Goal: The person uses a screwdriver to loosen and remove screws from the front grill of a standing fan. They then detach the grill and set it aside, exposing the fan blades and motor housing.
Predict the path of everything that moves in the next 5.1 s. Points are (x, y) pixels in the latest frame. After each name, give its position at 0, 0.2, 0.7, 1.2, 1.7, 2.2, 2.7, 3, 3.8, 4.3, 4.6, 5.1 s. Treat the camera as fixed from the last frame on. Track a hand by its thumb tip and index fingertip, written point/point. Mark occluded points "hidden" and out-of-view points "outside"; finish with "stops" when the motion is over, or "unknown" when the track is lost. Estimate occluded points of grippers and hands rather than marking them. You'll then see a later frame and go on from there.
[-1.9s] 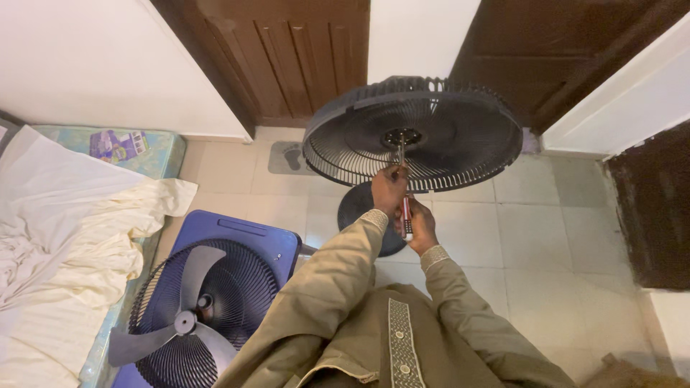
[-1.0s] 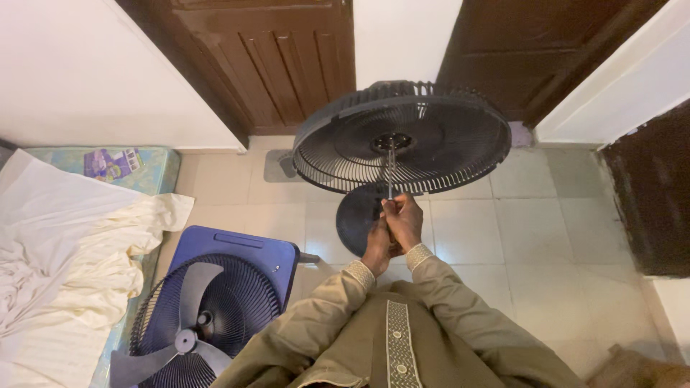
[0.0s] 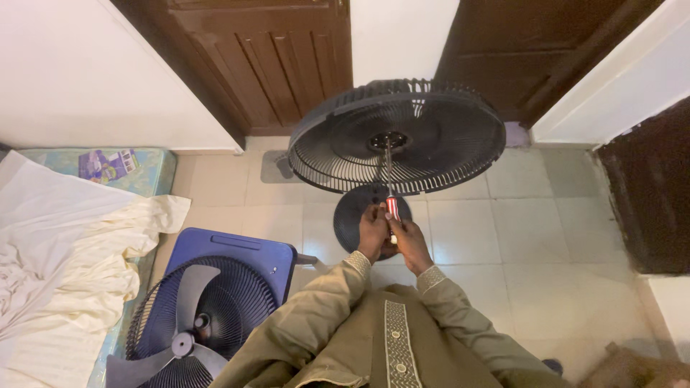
left hand: (384, 205)/(389, 212) (382, 200)/(387, 205) (391, 201)/(395, 206) (394, 199)/(388, 204) (385, 198)/(391, 196) (389, 199)/(390, 199) (393, 201)/(390, 202) (387, 200)/(392, 199) (391, 197)/(389, 198) (386, 198)/(391, 196) (392, 197)/(388, 200) (391, 196)/(387, 199)
right hand: (390, 216)/(385, 221) (388, 227)/(397, 224) (406, 219)/(389, 221) (385, 227)/(399, 216) (401, 216)/(392, 216) (402, 214)/(393, 215) (391, 221)/(392, 218) (403, 215)/(389, 217) (394, 217)/(391, 216) (403, 214)/(393, 216) (394, 215)/(392, 214) (388, 220)/(392, 213)

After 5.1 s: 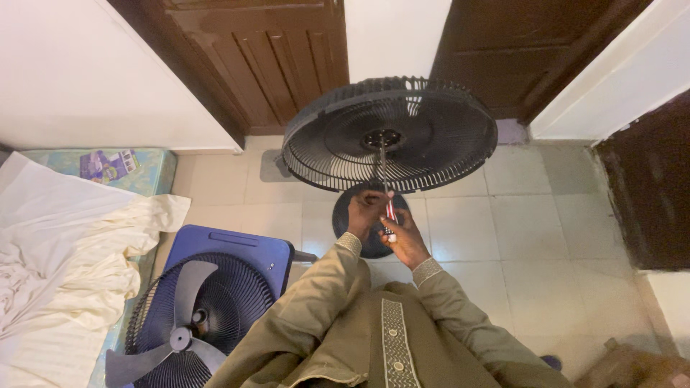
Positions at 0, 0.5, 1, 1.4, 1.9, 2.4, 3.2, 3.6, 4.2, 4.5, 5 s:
right hand: (385, 219)/(389, 212) (393, 216)/(387, 217) (398, 215)/(388, 217) (395, 219)/(385, 219) (397, 217)/(388, 216) (398, 214)/(390, 215) (398, 213)/(391, 209) (401, 209)/(392, 208) (390, 214)/(390, 209) stops

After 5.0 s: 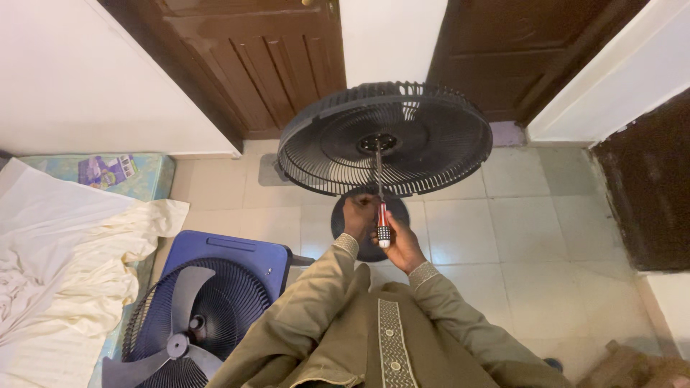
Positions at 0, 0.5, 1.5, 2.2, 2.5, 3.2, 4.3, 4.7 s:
screwdriver with red and white flag-pattern handle: (382, 206) (384, 206) (382, 208) (383, 209) (385, 210) (387, 210) (384, 214) (384, 223)
left hand: (380, 197)/(380, 203) (384, 196)/(382, 203) (379, 196)/(382, 201) (382, 194)/(381, 196) (382, 195)/(386, 197) (382, 196)/(384, 192) (382, 193)/(381, 190) (376, 191)/(373, 178)
right hand: (390, 215)/(381, 216) (386, 217)/(386, 215) (389, 213)/(381, 214) (394, 215)/(385, 210) (390, 221)/(386, 216) (387, 221)/(389, 215) (386, 220)/(384, 214) (387, 230)/(383, 224)

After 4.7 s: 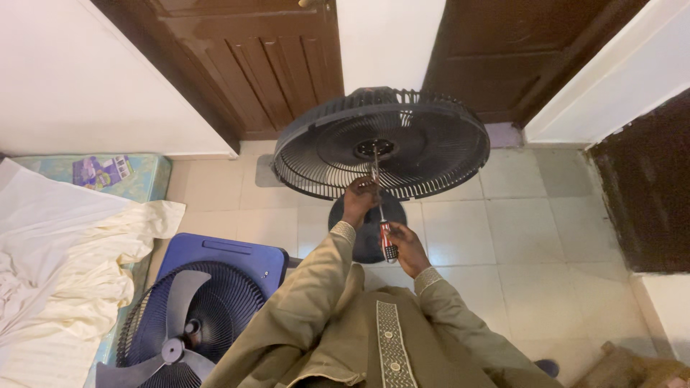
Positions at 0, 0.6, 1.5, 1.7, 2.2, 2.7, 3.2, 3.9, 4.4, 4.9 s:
screwdriver with red and white flag-pattern handle: (384, 224) (361, 243) (268, 319) (258, 334) (268, 346) (246, 348) (185, 374) (152, 376) (146, 370) (149, 346)
small metal screw: hidden (335, 197) hidden hidden (227, 302) (217, 299) (181, 291) (236, 288) stops
left hand: (377, 192)/(374, 179) (325, 207)/(336, 202) (267, 294)/(268, 289) (260, 308)/(261, 302) (270, 313)/(271, 309) (262, 313)/(262, 311) (236, 332)/(237, 330) (216, 349)/(217, 348) (214, 350)/(216, 349) (202, 324)/(204, 323)
right hand: (387, 231)/(383, 226) (373, 250)/(366, 247) (290, 295)/(283, 298) (279, 297)/(270, 295) (236, 290)/(229, 283) (219, 293)/(219, 293) (188, 279)/(190, 277) (237, 277)/(236, 280) (243, 282)/(242, 280) (237, 273)/(235, 270)

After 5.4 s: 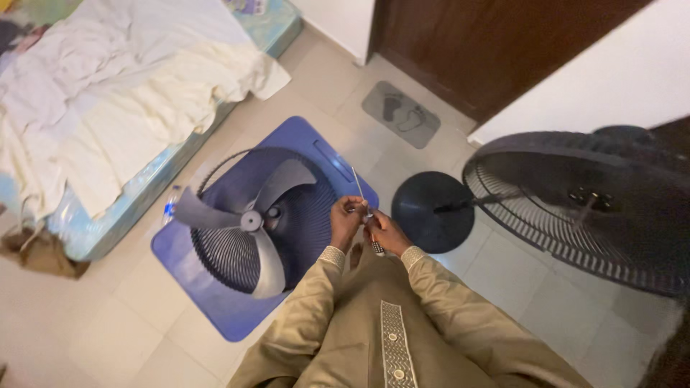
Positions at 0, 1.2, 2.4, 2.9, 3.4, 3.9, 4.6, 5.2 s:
screwdriver with red and white flag-pattern handle: (368, 216) (372, 208) (346, 203) (357, 196) stops
black rear fan grill: (591, 207) (591, 207) (591, 207) (591, 207) (591, 207) (550, 153) (552, 154) (561, 157)
left hand: (365, 201)/(363, 201) (368, 217)/(363, 208) (360, 237)/(350, 226) (425, 198)/(418, 186) (479, 131)/(469, 108) (478, 131)/(468, 114) (467, 133)/(455, 122) (456, 148)/(447, 135)
right hand: (364, 221)/(362, 215) (366, 225)/(369, 223) (348, 220)/(350, 213) (487, 248)/(480, 243) outside outside/(688, 227) outside outside

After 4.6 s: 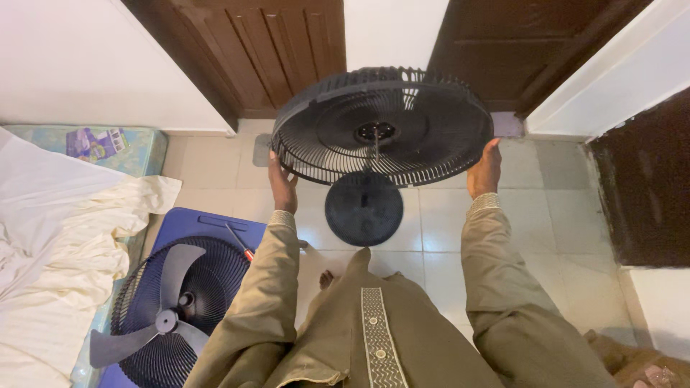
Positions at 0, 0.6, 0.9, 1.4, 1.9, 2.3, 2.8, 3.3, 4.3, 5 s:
black rear fan grill: (382, 128) (385, 127) (385, 127) (382, 124) (381, 118) (381, 116) (382, 126) (389, 137) (403, 135) (403, 135)
left hand: (271, 157)/(276, 151) (278, 171)/(281, 163) (279, 170)/(281, 163) (269, 148)/(271, 139) (268, 141)/(276, 133) (268, 139)/(274, 132) (269, 151)/(272, 141) (283, 172)/(282, 165) (264, 257)/(257, 263) (241, 250)/(256, 253)
right hand: (499, 142)/(482, 127) (502, 123)/(482, 122) (501, 124)/(485, 132) (498, 142)/(478, 129) (499, 126)/(483, 122) (498, 127)/(485, 125) (495, 142)/(489, 137) (493, 168)/(484, 155) (324, 232)/(325, 230) (250, 252)/(255, 240)

